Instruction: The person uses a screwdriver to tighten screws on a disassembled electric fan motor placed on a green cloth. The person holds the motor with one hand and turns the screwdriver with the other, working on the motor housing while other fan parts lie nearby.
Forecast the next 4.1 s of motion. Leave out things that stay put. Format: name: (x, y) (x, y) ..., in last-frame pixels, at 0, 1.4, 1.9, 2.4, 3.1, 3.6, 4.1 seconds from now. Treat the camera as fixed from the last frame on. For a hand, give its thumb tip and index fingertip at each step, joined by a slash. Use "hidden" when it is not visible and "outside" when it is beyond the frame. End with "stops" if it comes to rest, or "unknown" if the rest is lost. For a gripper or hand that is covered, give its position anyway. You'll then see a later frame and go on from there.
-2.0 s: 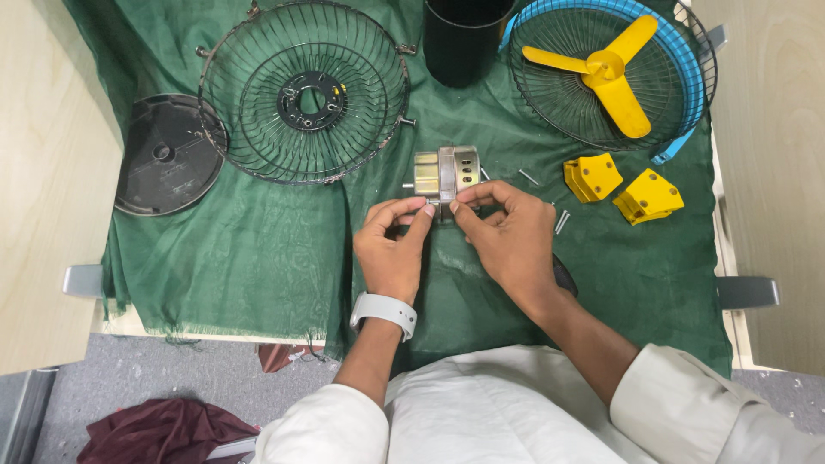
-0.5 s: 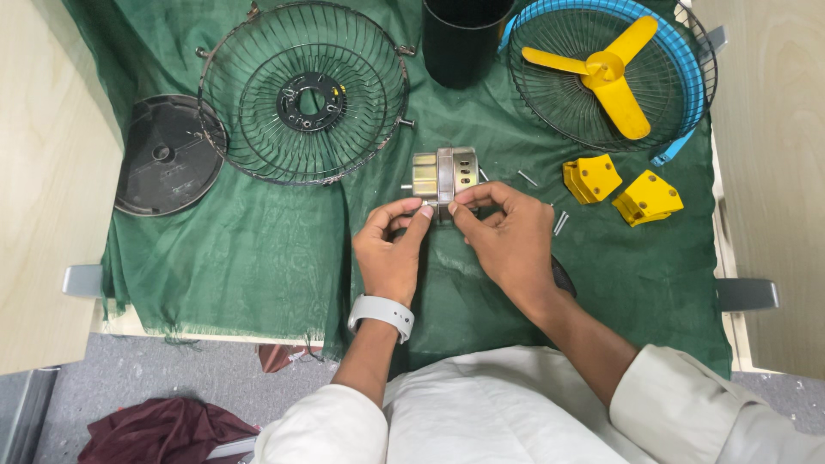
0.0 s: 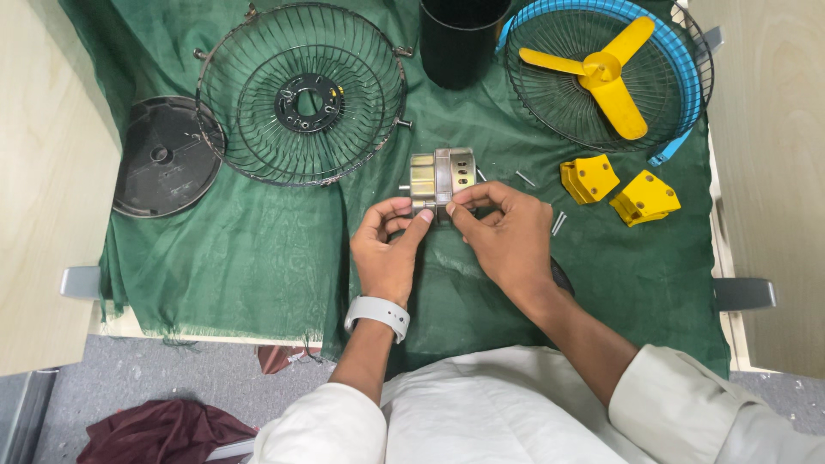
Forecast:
black-handled screwdriver: (559, 276) (530, 220) (546, 224) (542, 221) (544, 215) (547, 214) (548, 206)
left hand: (427, 216)/(411, 202) (425, 210)/(409, 186) stops
right hand: (453, 209)/(457, 203) (529, 236)/(532, 216) (555, 238)/(538, 213) (553, 238)/(528, 214) (578, 233)/(521, 205) (563, 237)/(565, 205) (576, 216)/(554, 196)

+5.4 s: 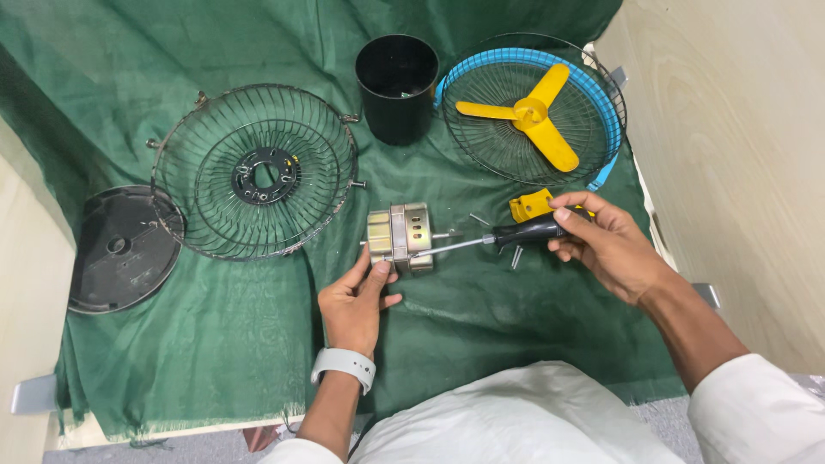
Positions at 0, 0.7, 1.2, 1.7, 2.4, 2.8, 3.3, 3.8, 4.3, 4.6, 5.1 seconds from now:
metal fan motor: (400, 237) (401, 237) (397, 236) (398, 237) (399, 237) (401, 240) (401, 239) (406, 237) (409, 236) (415, 229) (418, 230)
black-handled screwdriver: (496, 238) (501, 233) (497, 232) (498, 233) (499, 230) (499, 229) (497, 224) (505, 222) (512, 225) (470, 272) (518, 232)
left hand: (385, 264)/(374, 245) (385, 265)/(370, 241) (383, 263)/(360, 233) (381, 264)/(357, 232) (381, 263)/(362, 233) (382, 264)/(364, 231) (381, 263)/(366, 232) (386, 261)/(371, 229) (392, 259)/(376, 228) (396, 255)/(380, 223) (399, 254)/(383, 225)
right hand: (563, 213)/(552, 208) (569, 204)/(568, 191) (582, 209)/(584, 176) (587, 203)/(576, 186) (587, 198)/(583, 185) (591, 201)/(588, 179) (584, 190)/(589, 177) (586, 193)/(592, 177) (591, 198)/(599, 183) (533, 232)/(532, 216) (609, 207)/(600, 200)

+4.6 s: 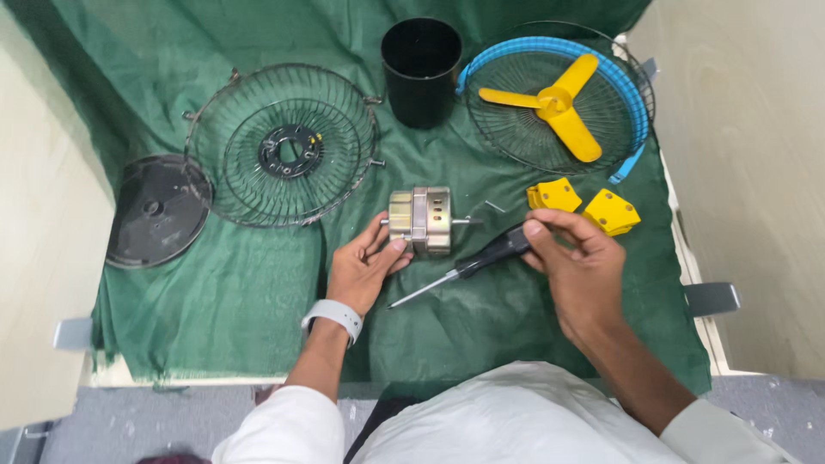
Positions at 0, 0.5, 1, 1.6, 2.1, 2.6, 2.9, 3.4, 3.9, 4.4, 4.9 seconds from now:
black-handled screwdriver: (468, 267) (522, 231) (521, 235) (519, 240) (518, 237) (514, 230) (509, 232) (507, 228) (513, 226) (514, 227) (508, 235)
right hand: (535, 231)/(535, 216) (617, 213)/(609, 205) (614, 226)/(609, 217) (599, 245)/(598, 224) (601, 239)/(600, 212) (591, 215)/(590, 199) (587, 220)/(587, 198) (582, 225)/(587, 198) (591, 221)/(601, 192) (596, 221)/(606, 195) (591, 219)/(591, 212)

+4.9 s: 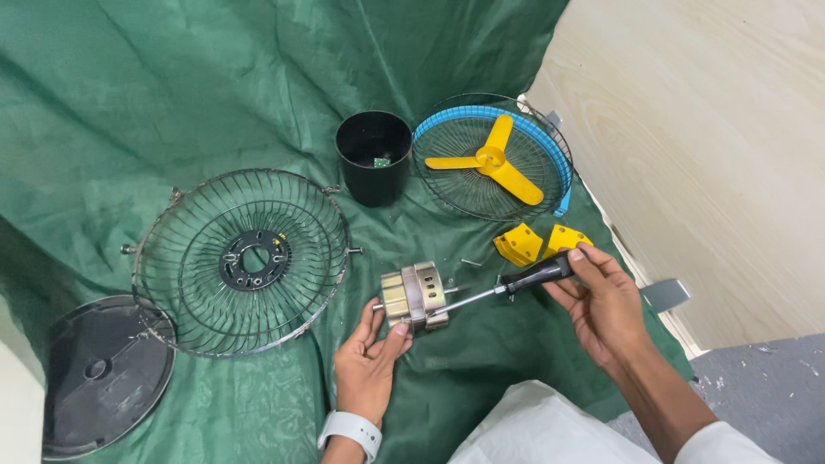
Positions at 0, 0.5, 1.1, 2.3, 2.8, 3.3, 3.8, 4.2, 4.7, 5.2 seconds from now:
right hand: (578, 253)/(573, 246) (569, 259)/(552, 246) (573, 266)/(550, 243) (559, 286)/(544, 269) (550, 279)/(539, 269) (546, 279)/(535, 262) (541, 267)/(533, 274) (541, 294)/(537, 277) (536, 275)/(523, 275) (547, 283)/(535, 278)

